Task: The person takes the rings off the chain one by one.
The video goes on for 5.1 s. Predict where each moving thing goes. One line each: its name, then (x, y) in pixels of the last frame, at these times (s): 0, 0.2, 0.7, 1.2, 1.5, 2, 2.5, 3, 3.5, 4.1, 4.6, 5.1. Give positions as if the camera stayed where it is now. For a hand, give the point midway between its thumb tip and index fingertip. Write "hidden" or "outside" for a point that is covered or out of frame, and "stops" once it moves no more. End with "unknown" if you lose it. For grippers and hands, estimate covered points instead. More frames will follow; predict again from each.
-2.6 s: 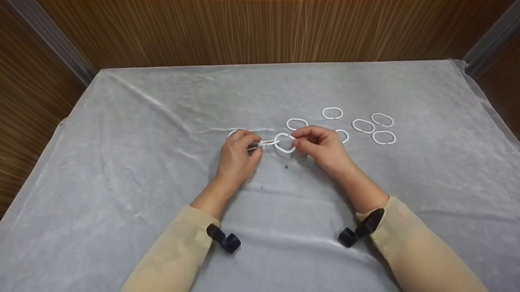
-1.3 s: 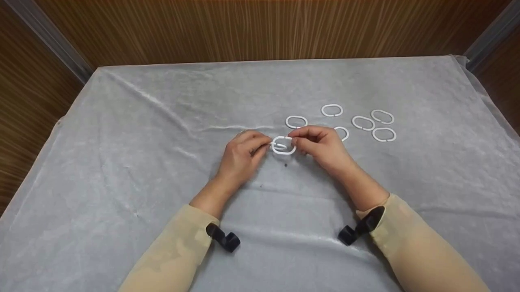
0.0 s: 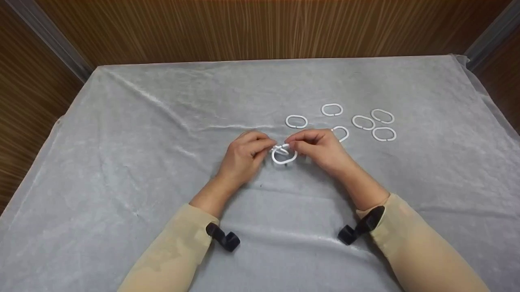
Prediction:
white plastic oval ring: (284, 154) (284, 155) (284, 155) (285, 156) (285, 156) (285, 156) (286, 158) (286, 158) (285, 159) (285, 154) (290, 147) (290, 146)
white plastic oval ring: (278, 149) (278, 149) (279, 149) (279, 150) (279, 150) (279, 151) (279, 151) (279, 151) (277, 148) (270, 136) (267, 132) (267, 132)
left hand: (279, 143) (279, 144) (280, 144) (279, 146) (279, 147) (280, 147) (280, 148) (279, 148) (277, 146) (267, 133) (263, 131) (264, 131)

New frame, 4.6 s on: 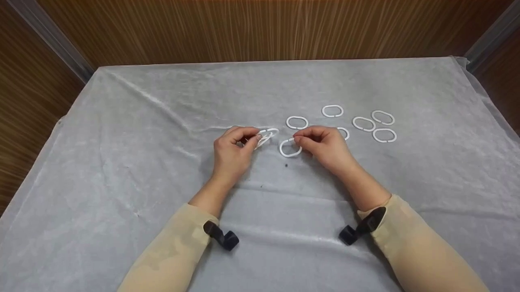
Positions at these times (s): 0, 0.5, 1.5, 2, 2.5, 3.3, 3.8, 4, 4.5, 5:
white plastic oval ring: (267, 133) (268, 133) (273, 136) (279, 143) (280, 145) (282, 145) (285, 140) (286, 139) stops
white plastic oval ring: (262, 141) (263, 140) (265, 143) (270, 148) (272, 150) (273, 152) (273, 149) stops
left hand: (264, 132) (264, 132) (269, 135) (274, 138) (276, 140) (276, 141) (278, 144) stops

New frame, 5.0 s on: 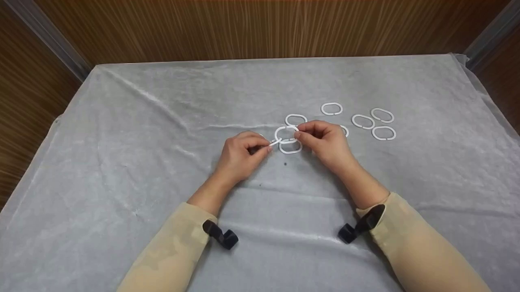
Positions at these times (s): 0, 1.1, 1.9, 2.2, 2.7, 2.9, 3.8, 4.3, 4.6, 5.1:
white plastic oval ring: (287, 134) (288, 139) (286, 142) (286, 143) stops
left hand: (276, 145) (275, 140) (275, 138) (274, 138) (273, 138) stops

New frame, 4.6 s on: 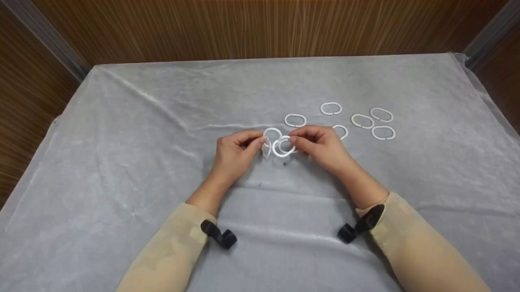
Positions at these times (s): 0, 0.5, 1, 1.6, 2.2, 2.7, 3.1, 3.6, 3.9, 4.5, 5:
white plastic oval ring: (284, 146) (284, 147) (284, 147) (285, 146) (286, 145) (290, 138) (308, 140) (318, 152) (319, 155) stops
right hand: (294, 138) (294, 138) (294, 139) (295, 138) (297, 137) (304, 130) (320, 131) (328, 142) (327, 145) (332, 144) (322, 135)

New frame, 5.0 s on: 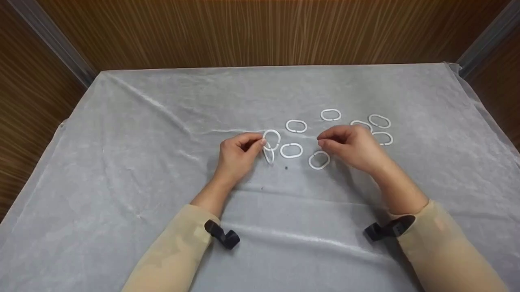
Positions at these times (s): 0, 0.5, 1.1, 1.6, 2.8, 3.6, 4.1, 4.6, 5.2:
white plastic oval ring: (271, 140) (273, 141) (275, 146) (278, 151) (282, 148) (284, 145) (285, 144) (284, 141) (285, 139)
white plastic oval ring: (269, 153) (268, 154) (269, 156) (271, 158) (273, 157) (277, 156) (277, 155) (279, 152) (281, 151)
left hand: (269, 138) (270, 139) (274, 140) (279, 146) (277, 143) (283, 156) (284, 161) (283, 157) (284, 155)
right hand: (323, 140) (302, 138) (294, 140) (291, 145) (295, 144) (298, 140) stops

